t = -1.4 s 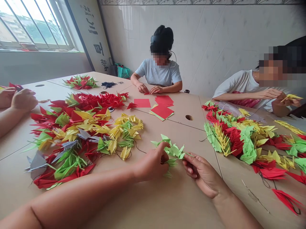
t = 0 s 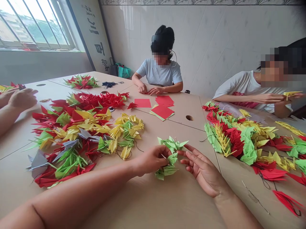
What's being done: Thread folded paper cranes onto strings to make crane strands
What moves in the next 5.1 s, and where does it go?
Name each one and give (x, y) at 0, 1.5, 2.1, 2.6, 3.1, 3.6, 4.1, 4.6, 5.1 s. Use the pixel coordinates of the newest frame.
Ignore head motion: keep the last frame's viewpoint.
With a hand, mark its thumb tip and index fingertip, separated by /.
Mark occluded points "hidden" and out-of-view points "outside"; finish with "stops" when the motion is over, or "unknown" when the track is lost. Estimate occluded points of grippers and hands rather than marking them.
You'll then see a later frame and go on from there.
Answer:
green paper crane strand: (170, 156) (171, 154) (171, 156) (172, 157) (172, 154) (172, 153) (171, 151) (173, 152) (174, 151)
left hand: (171, 162)/(171, 159) (171, 160)/(172, 158) (177, 164)/(170, 159) (178, 160)/(170, 155) (174, 155)/(170, 152) (174, 167)/(172, 155) (167, 166)/(173, 159) (168, 164)/(176, 163) (169, 159)/(173, 157)
right hand: (186, 151)/(184, 145) (174, 160)/(173, 163) (174, 160)/(177, 168) (176, 159)/(176, 166) (181, 154)/(181, 161) (182, 155)/(180, 162) (187, 151)/(185, 153) (189, 151)/(188, 155) (190, 151)/(191, 156)

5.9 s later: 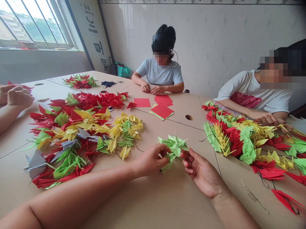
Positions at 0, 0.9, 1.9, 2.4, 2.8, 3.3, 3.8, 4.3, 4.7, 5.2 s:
left hand: (169, 159)/(171, 157) (172, 161)/(175, 159) (169, 159)/(170, 155) (177, 161)/(170, 158) stops
right hand: (189, 148)/(185, 150) (176, 157)/(176, 163) (176, 162)/(174, 166) (173, 160)/(173, 167) (173, 161)/(177, 171) (174, 161)/(175, 169) (175, 160)/(175, 168) (175, 160)/(176, 167) stops

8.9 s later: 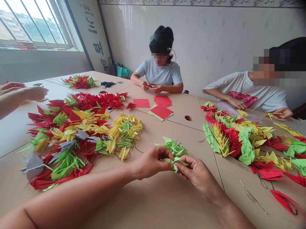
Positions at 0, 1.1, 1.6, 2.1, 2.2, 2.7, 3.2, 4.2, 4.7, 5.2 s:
left hand: (177, 167)/(174, 160) (166, 168)/(172, 164) (168, 163)/(169, 157) (172, 164)/(171, 159) (176, 167)/(172, 160) (175, 155)/(172, 157) (172, 155)/(171, 156) (173, 164)/(168, 161) (173, 159)/(168, 156) (165, 146)/(164, 141)
right hand: (174, 162)/(176, 168) (187, 152)/(188, 160) (177, 158)/(173, 157) (175, 159)/(175, 165) (175, 160)/(176, 166) (180, 156)/(180, 161) (177, 158)/(178, 162) (172, 162)/(176, 169) (172, 161)/(173, 168) (189, 150)/(188, 155)

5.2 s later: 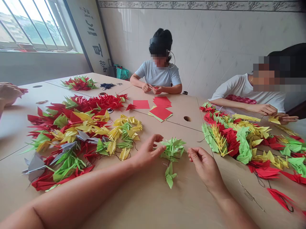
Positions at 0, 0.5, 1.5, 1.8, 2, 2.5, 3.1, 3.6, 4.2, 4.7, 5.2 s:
green paper crane strand: (172, 156) (171, 152) (171, 153) (170, 153) (170, 153) (176, 151) (167, 182) (167, 181) (167, 177) (167, 176) (167, 175)
left hand: (165, 146)/(164, 142) (164, 159)/(170, 143) (166, 157)/(169, 142) (166, 158)/(171, 146) (164, 158)/(170, 147) (159, 153)/(165, 145) (155, 153)/(166, 146) (156, 151)/(164, 146) (158, 151)/(165, 144) stops
right hand: (188, 150)/(187, 155) (190, 146)/(188, 146) (184, 149)/(185, 150) (169, 153)/(174, 152) (172, 154)/(173, 154) (192, 151)/(185, 151) (191, 174)/(187, 174) (196, 162)/(194, 166) stops

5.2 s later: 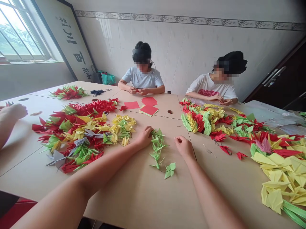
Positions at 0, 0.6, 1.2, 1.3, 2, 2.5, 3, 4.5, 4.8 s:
green paper crane strand: (159, 151) (158, 153) (153, 166) (153, 166) (153, 163) (153, 163) (153, 165) (156, 161) (157, 162)
left hand: (151, 137)/(155, 132) (147, 138)/(153, 136) (151, 134)/(151, 133) (150, 133)/(151, 133) (154, 134)/(155, 131) (155, 131)/(153, 132) (157, 138)/(157, 134) (159, 144)/(160, 135) (161, 148)/(163, 138)
right hand: (175, 138)/(175, 142) (172, 139)/(172, 141) (162, 144)/(160, 149) (165, 140)/(163, 141) (161, 144)/(160, 136) (169, 137)/(169, 136) (173, 136)/(173, 137) (175, 138)/(175, 136) (163, 144)/(162, 142)

